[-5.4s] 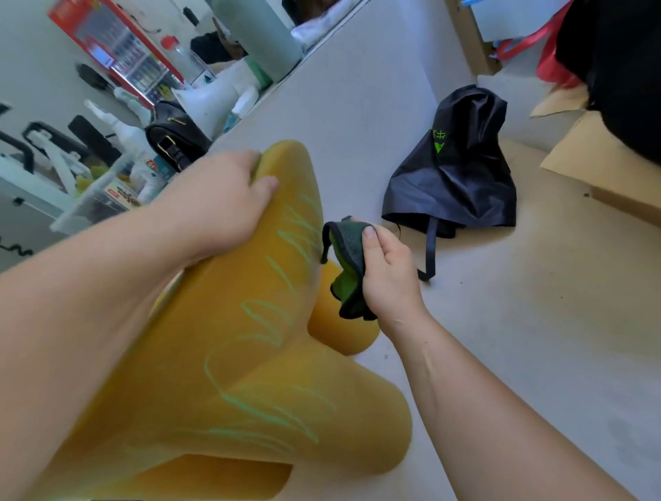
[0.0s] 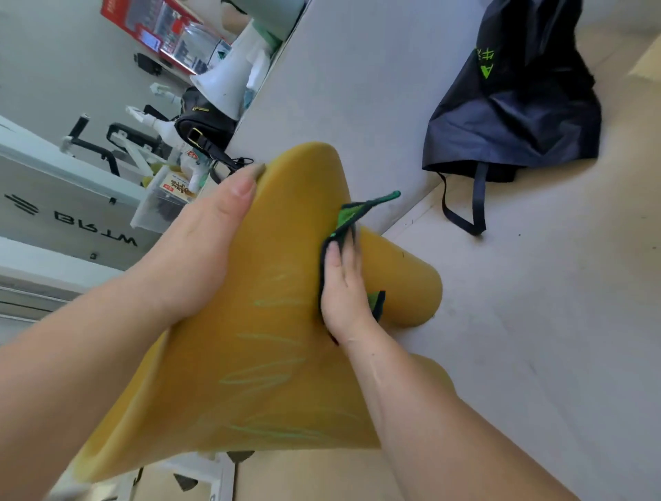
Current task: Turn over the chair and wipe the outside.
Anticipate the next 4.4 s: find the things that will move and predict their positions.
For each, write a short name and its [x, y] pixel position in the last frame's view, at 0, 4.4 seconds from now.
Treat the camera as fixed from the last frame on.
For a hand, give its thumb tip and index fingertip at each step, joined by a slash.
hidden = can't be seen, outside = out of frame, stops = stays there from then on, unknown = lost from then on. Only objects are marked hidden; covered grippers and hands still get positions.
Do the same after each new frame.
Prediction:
yellow plastic chair: [274, 331] [189, 446]
green cleaning cloth: [346, 253] [319, 374]
left hand: [243, 164]/[280, 160] [125, 393]/[155, 322]
right hand: [329, 239]/[341, 212] [268, 359]/[310, 305]

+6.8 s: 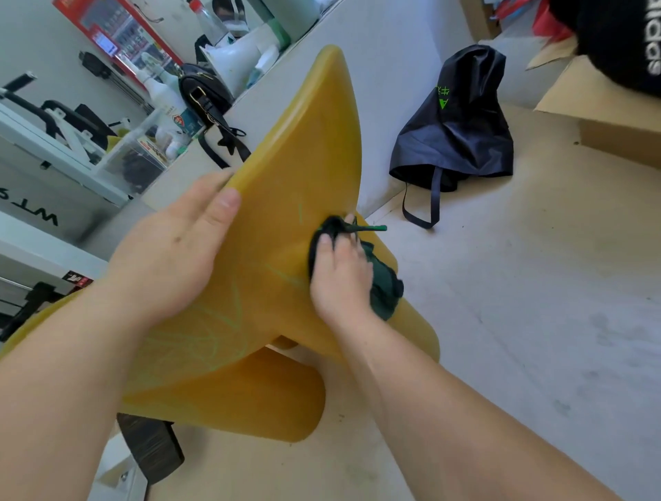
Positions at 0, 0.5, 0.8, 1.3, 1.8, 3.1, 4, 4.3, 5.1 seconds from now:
yellow plastic chair: [263, 284] [271, 266] [264, 265] [252, 283] [259, 288] [250, 304] [234, 316] [229, 314] [250, 285]
green cleaning cloth: [353, 267] [364, 262] [344, 275] [339, 293] [372, 305] [329, 245] [377, 275] [344, 171] [358, 212]
left hand: [231, 191]/[242, 168] [243, 179]/[264, 167] [236, 182]/[255, 164] [230, 187]/[249, 163] [242, 178]/[257, 144] [221, 143]/[211, 94] [165, 250]/[190, 249] [165, 248]/[193, 246] [230, 193]/[245, 200]
right hand: [330, 235]/[338, 220] [355, 221]/[346, 231] [309, 255]/[336, 222] [309, 272]/[341, 242] [362, 266]/[374, 259] [265, 230]/[313, 192] [355, 230]/[360, 237] [311, 122]/[338, 93] [328, 181]/[323, 187]

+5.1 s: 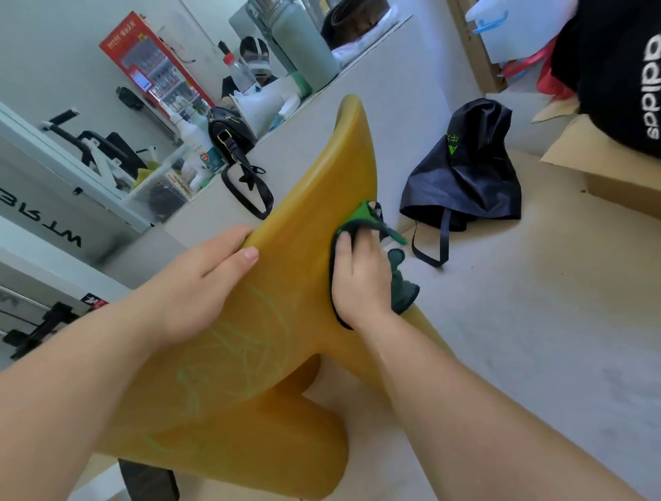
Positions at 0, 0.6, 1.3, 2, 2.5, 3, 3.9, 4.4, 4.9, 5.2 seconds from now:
yellow plastic chair: [268, 331] [264, 335] [247, 358] [259, 383] [259, 360] [256, 362] [217, 406] [208, 396] [206, 395] [209, 391]
green cleaning cloth: [370, 258] [353, 253] [373, 282] [366, 252] [376, 298] [397, 330] [314, 276] [258, 376] [286, 342] [328, 254]
left hand: [256, 244]/[269, 252] [257, 244]/[276, 248] [186, 312]/[207, 287] [234, 275]/[233, 288] [246, 257]/[242, 279] [248, 258]/[242, 277] [182, 317]/[211, 297] [179, 316]/[208, 285] [186, 310]/[209, 286] [183, 310]/[210, 278]
right hand: [343, 230]/[338, 233] [297, 231]/[323, 198] [315, 271]/[338, 237] [317, 234]/[322, 202] [331, 282]/[343, 268] [378, 303]/[387, 296] [258, 245]/[297, 200] [195, 368]/[252, 312] [236, 313]/[266, 277] [280, 210]/[298, 196]

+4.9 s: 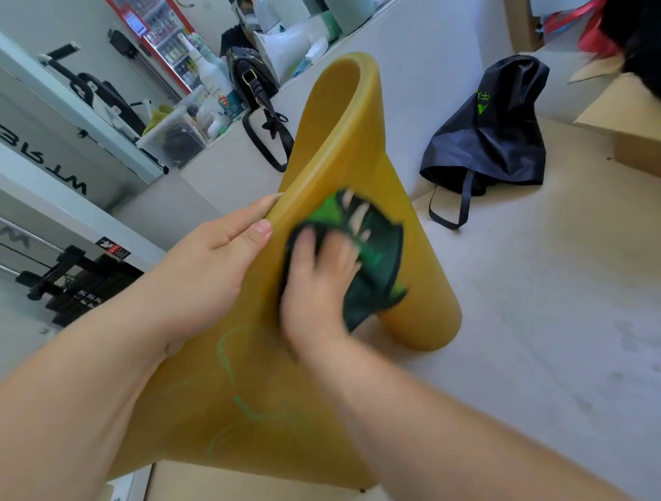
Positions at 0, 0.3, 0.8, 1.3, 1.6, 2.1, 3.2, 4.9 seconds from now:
yellow plastic chair: [289, 294] [289, 292] [289, 293] [283, 302] [285, 308] [303, 289] [319, 281] [304, 305]
green cleaning cloth: [346, 263] [386, 184] [342, 251] [325, 300] [382, 207] [346, 298] [345, 318] [364, 281]
left hand: [270, 212]/[294, 189] [267, 212]/[289, 186] [270, 213]/[294, 184] [271, 209]/[290, 168] [263, 241]/[285, 185] [288, 220]/[311, 165] [288, 225]/[301, 169] [260, 193]/[304, 186]
right hand: [307, 227]/[321, 204] [348, 130]/[356, 124] [300, 204]/[305, 199] [282, 294]/[288, 273] [350, 175]/[350, 164] [309, 283]/[322, 260] [309, 279]/[334, 248] [360, 233]/[358, 237]

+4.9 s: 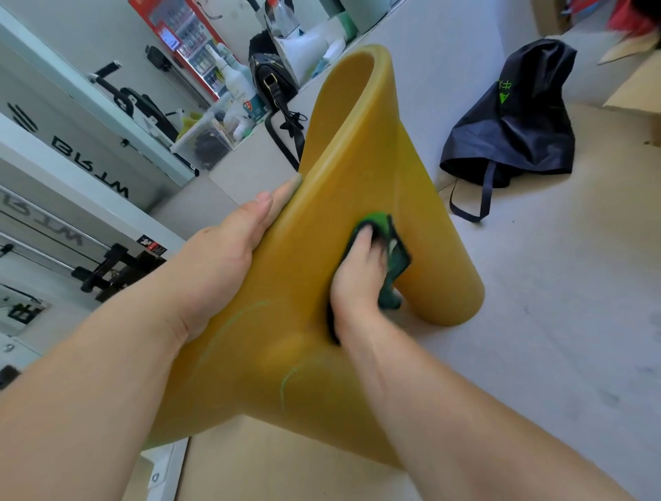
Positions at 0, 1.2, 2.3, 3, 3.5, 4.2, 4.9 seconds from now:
yellow plastic chair: [310, 279] [298, 282] [187, 276] [179, 299] [196, 375] [301, 355] [289, 371]
green cleaning cloth: [374, 267] [392, 176] [328, 177] [298, 302] [330, 346] [347, 380] [366, 393]
left hand: [269, 180]/[308, 173] [262, 216]/[280, 192] [190, 232]/[244, 226] [194, 266]/[240, 230] [161, 408]/[168, 319] [235, 420]/[216, 311] [191, 404]/[203, 327]
right hand: [368, 220]/[370, 226] [366, 129]/[366, 119] [292, 157]/[343, 103] [273, 257]/[309, 240] [287, 328]/[317, 297] [284, 367]/[313, 319] [305, 369]/[325, 323]

